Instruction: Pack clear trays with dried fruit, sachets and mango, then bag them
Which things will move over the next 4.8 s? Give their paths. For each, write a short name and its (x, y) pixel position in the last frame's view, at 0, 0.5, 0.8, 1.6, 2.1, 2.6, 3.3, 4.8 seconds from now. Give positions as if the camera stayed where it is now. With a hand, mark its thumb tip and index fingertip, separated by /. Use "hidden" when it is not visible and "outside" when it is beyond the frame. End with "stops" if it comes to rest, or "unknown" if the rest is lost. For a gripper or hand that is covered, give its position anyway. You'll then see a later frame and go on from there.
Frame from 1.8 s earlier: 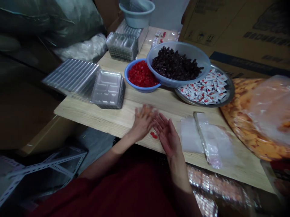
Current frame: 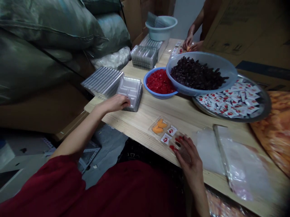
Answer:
clear plastic lid: hidden (130, 90) (129, 89) (159, 129) (157, 139) (155, 138) (154, 135) (157, 131)
left hand: (130, 104)/(129, 108) (130, 102)/(129, 104) (121, 95)/(121, 95) (146, 120)/(150, 126) (167, 135)/(164, 135) (165, 131)/(163, 132) (157, 128)/(156, 130) (155, 123)/(156, 111)
right hand: (176, 151)/(180, 139) (178, 150)/(180, 139) (178, 146)/(177, 138) (172, 133)/(174, 125) (173, 129)/(160, 116) (168, 128)/(157, 118) (157, 128)/(154, 121) (151, 153)/(151, 141)

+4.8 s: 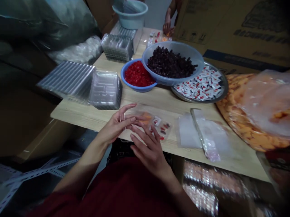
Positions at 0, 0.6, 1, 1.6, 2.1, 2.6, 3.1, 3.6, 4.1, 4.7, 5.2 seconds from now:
filled clear snack tray: (155, 125) (155, 123) (153, 119) (146, 127) (146, 130) (152, 135) (153, 120) (154, 122) (161, 129) (163, 134) (163, 135)
clear plastic lid: (140, 125) (154, 122) (153, 118) (148, 127) (149, 130) (152, 133) (148, 120) (150, 122) (157, 128) (159, 134) (159, 135)
left hand: (136, 118)/(137, 105) (147, 114)/(145, 108) (145, 108)/(145, 106) (138, 121)/(136, 118) (138, 123)/(138, 115) (144, 133)/(146, 126) (141, 123)/(141, 118) (144, 124)/(145, 119) (153, 131)/(151, 125) (153, 135)/(151, 129) (153, 135)/(152, 128)
right hand: (137, 147)/(135, 136) (168, 129)/(171, 121) (167, 123)/(170, 116) (162, 129)/(167, 123) (162, 132)/(170, 126) (168, 136)/(169, 129) (182, 132)/(179, 134) (177, 133)/(178, 136) (184, 131)/(181, 134) (181, 129)/(178, 129) (179, 126)/(177, 129)

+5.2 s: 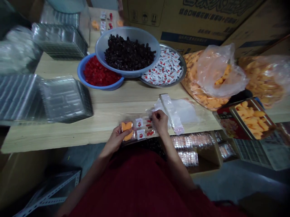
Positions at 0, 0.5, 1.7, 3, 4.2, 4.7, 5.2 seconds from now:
filled clear snack tray: (138, 128) (139, 123) (122, 122) (135, 128) (136, 129) (145, 122) (153, 122)
clear plastic lid: (138, 128) (139, 123) (122, 121) (135, 128) (136, 128) (145, 121) (153, 121)
clear plastic bag: (166, 113) (165, 114) (162, 116) (160, 117) (158, 118) (153, 120) (153, 122)
left hand: (132, 130)/(131, 124) (134, 126)/(133, 123) (118, 127)/(114, 121) (130, 133)/(127, 128) (132, 130)/(130, 125) (141, 126)/(139, 124) unknown
right hand: (154, 114)/(153, 117) (158, 122)/(155, 124) (149, 123)/(150, 122) (152, 119)/(151, 120) (148, 116)/(147, 118) (152, 127)/(150, 126) (144, 133)/(141, 134)

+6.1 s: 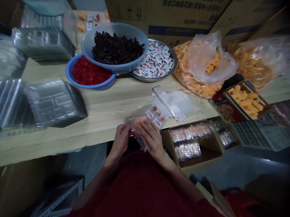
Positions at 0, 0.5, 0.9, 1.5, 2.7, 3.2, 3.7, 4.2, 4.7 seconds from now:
filled clear snack tray: (150, 120) (216, 145) (221, 146) (198, 153) hidden hidden hidden hidden hidden
clear plastic lid: (150, 119) (216, 145) (221, 146) (198, 152) hidden hidden hidden hidden hidden
clear plastic bag: (146, 122) (220, 145) (222, 147) (198, 153) hidden hidden hidden hidden hidden
flat stack of clear bags: (174, 103) (174, 103) (174, 103) (174, 103) (167, 104) stops
long folded pack of plastic bags: (168, 103) (168, 103) (168, 103) (168, 103) (185, 98) (175, 100) stops
left hand: (134, 123)/(134, 132) (135, 120)/(132, 122) (142, 120)/(137, 121) (144, 122)/(139, 124) (167, 111)/(169, 104) outside outside outside outside
right hand: (143, 137)/(137, 127) (259, 151)/(249, 143) (233, 152)/(228, 149) (200, 148)/(204, 148) (181, 105)/(185, 99) unknown

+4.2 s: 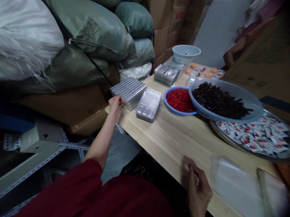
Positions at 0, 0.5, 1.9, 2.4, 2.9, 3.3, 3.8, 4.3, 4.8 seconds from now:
clear compartment tray: (114, 95) (106, 96) (183, 151) (179, 151) (175, 153) (175, 153) (183, 154) (210, 160) (210, 160)
red dried fruit piece: hidden hidden hidden hidden (199, 156) (198, 149) stops
left hand: (121, 96)/(120, 98) (119, 110)/(118, 112) (190, 94)/(189, 94) (220, 107)/(220, 104) (196, 158)/(195, 158) (188, 109)/(188, 107) (187, 94)/(187, 95) (190, 94)/(186, 94) (184, 99)/(182, 98)
right hand: (190, 171)/(190, 167) (184, 167)/(184, 164) (247, 117)/(241, 113) (193, 171)/(193, 164) (183, 179)/(183, 168) (184, 175)/(185, 167) (181, 171)/(184, 164) (184, 172)/(185, 163) (186, 172)/(185, 163)

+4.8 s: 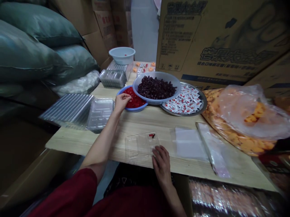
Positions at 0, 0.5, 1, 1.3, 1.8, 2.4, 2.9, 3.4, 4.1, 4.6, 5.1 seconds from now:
clear compartment tray: (143, 149) (143, 149) (143, 149) (143, 149) (143, 149) (143, 149) (143, 149) (144, 141) stops
dark dried fruit piece: hidden hidden (157, 126) (156, 142) (156, 142) (156, 142) (156, 142) (156, 142) (156, 142) hidden hidden
small white and red sachet: hidden hidden hidden hidden hidden hidden hidden hidden hidden (144, 144) (145, 136)
small white and red sachet: hidden hidden hidden hidden hidden hidden hidden hidden hidden (146, 143) (155, 152)
left hand: (132, 98)/(130, 98) (155, 91)/(155, 90) (156, 125)/(156, 124) (157, 143)/(158, 144) (137, 101)/(135, 100) (136, 102)/(136, 101) (155, 148)/(156, 150) (152, 146)/(157, 143) (140, 143)/(143, 142) (145, 141)/(143, 140) (142, 133)/(144, 132)
right hand: (155, 157)/(152, 151) (156, 157)/(152, 150) (156, 157)/(153, 150) (155, 157)/(153, 150) (155, 157)/(152, 150) (155, 157)/(152, 150) (156, 157)/(153, 150) (183, 120)/(182, 117) (188, 102)/(189, 99) (144, 143)/(145, 137) (156, 143)/(155, 140)

